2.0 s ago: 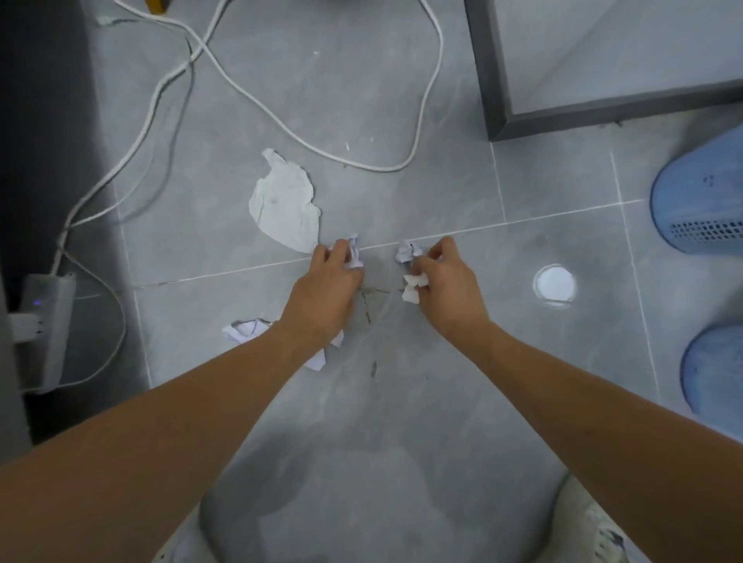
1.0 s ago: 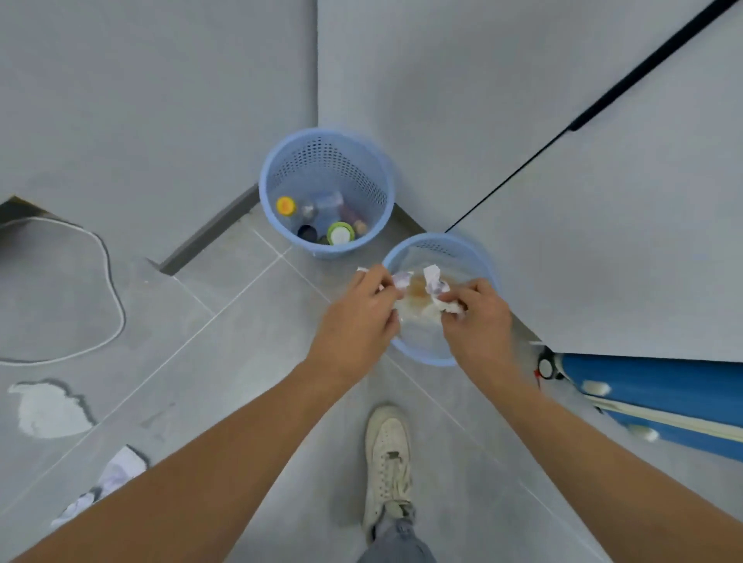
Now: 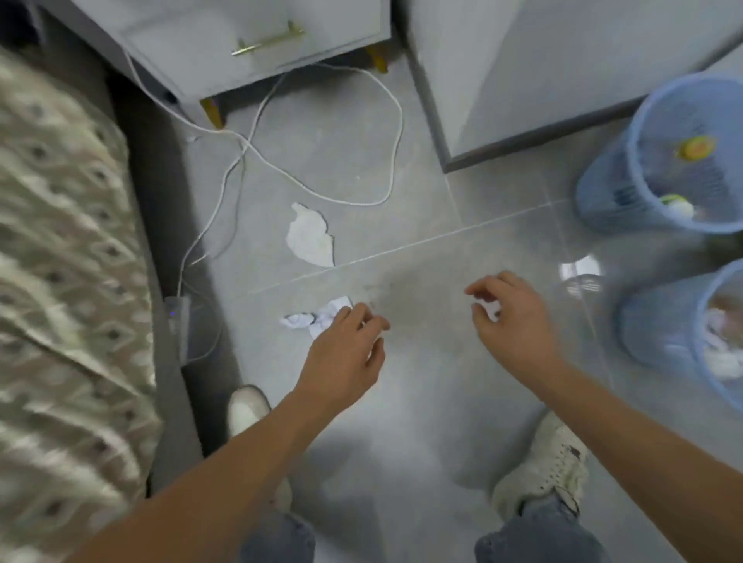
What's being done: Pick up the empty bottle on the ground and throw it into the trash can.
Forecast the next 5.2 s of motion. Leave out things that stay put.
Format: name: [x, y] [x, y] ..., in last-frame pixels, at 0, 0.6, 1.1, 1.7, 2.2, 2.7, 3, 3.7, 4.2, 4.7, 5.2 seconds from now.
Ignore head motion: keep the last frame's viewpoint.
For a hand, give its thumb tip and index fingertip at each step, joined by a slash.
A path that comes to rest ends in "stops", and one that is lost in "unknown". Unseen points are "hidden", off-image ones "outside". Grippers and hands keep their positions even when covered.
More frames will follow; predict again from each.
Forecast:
small crumpled paper: [297, 320] [296, 323] [301, 301] [328, 254] hidden hidden hidden hidden hidden hidden hidden
large crumpled paper: [331, 313] [322, 328] [341, 307] [357, 248] [559, 290] outside outside hidden hidden hidden hidden
flat white tissue: [310, 237] [310, 237] [310, 237] [320, 261] [522, 270] [705, 295] outside hidden hidden hidden hidden
left hand: [378, 339]/[385, 328] [296, 340]/[291, 316] [295, 308]/[294, 304] [319, 274]/[320, 253] [540, 287]/[515, 300] outside outside [646, 35]/[580, 5] unknown
right hand: [477, 309]/[468, 296] [319, 343]/[322, 312] [344, 308]/[343, 303] [360, 251]/[361, 246] [558, 295]/[570, 289] outside outside [714, 130]/[703, 78] unknown

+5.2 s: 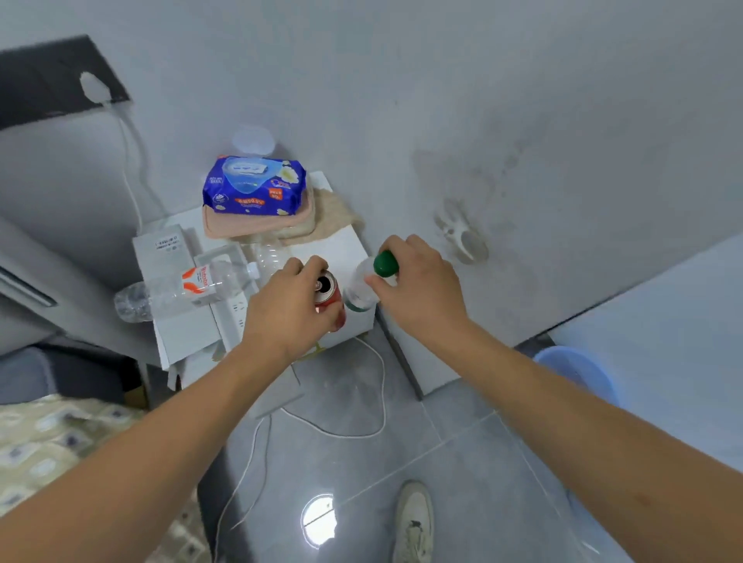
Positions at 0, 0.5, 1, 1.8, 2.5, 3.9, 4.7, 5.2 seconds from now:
red drink can: [329, 300] [474, 432] [573, 388] [560, 368] stops
green-capped plastic bottle: [369, 282] [550, 465] [632, 416] [577, 411] stops
clear bottle with white cap and orange label: [186, 290] [186, 290] [186, 290] [186, 290] [186, 290] [272, 312] [597, 406] [576, 401]
clear bottle with white cap and orange label: [271, 258] [271, 258] [271, 258] [271, 258] [271, 258] [333, 318] [665, 428] [608, 403]
left hand: [338, 304]/[324, 271] [516, 477]/[514, 424] [608, 407]/[606, 382] [590, 404]/[583, 380] [328, 417]/[318, 364] [276, 344]/[261, 294] [613, 430]/[624, 397] [582, 403]/[600, 389]
right hand: [373, 271]/[385, 258] [585, 491]/[604, 479] [659, 433]/[672, 424] [608, 407]/[612, 400] [395, 435]/[404, 415] [321, 345]/[342, 303] [670, 432]/[681, 434] [603, 402]/[615, 396]

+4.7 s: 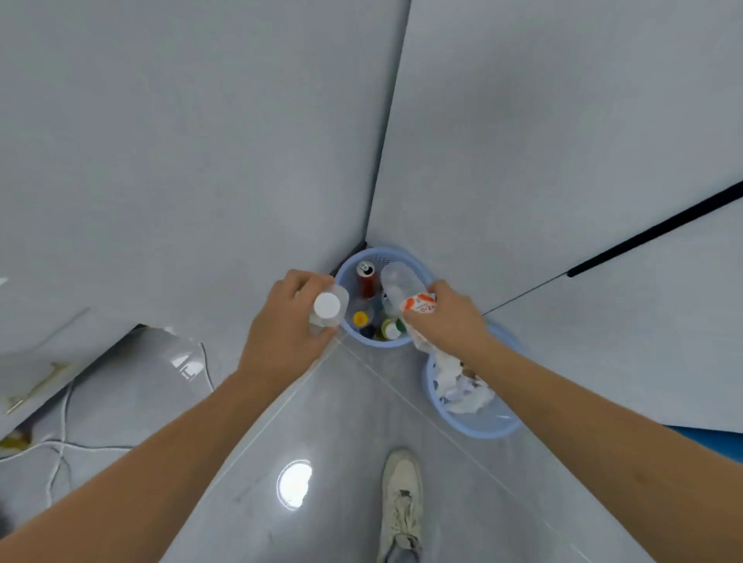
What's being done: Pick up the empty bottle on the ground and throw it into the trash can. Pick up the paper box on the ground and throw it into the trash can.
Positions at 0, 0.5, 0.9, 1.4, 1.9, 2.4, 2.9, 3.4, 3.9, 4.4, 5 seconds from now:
clear bottle with white cap and orange label: [329, 308] [377, 299] [385, 298] [383, 293] stops
plain white paper box with small label: outside outside outside outside outside outside outside outside [394, 542] [477, 418] [474, 402]
paper box with power strip picture: outside outside outside outside outside outside outside outside [512, 490] [539, 422] [508, 412]
left hand: [336, 329]/[334, 288] [372, 302]/[386, 280] [375, 306]/[391, 269] [263, 364]/[260, 317] outside outside outside outside outside/[377, 488] [500, 426]/[469, 407] [485, 407]/[468, 398]
right hand: [406, 303]/[427, 299] [398, 291]/[415, 279] [407, 276]/[411, 284] [335, 320]/[344, 333] outside outside outside outside [505, 540]/[515, 459] [523, 423]/[527, 404] [504, 410]/[502, 411]

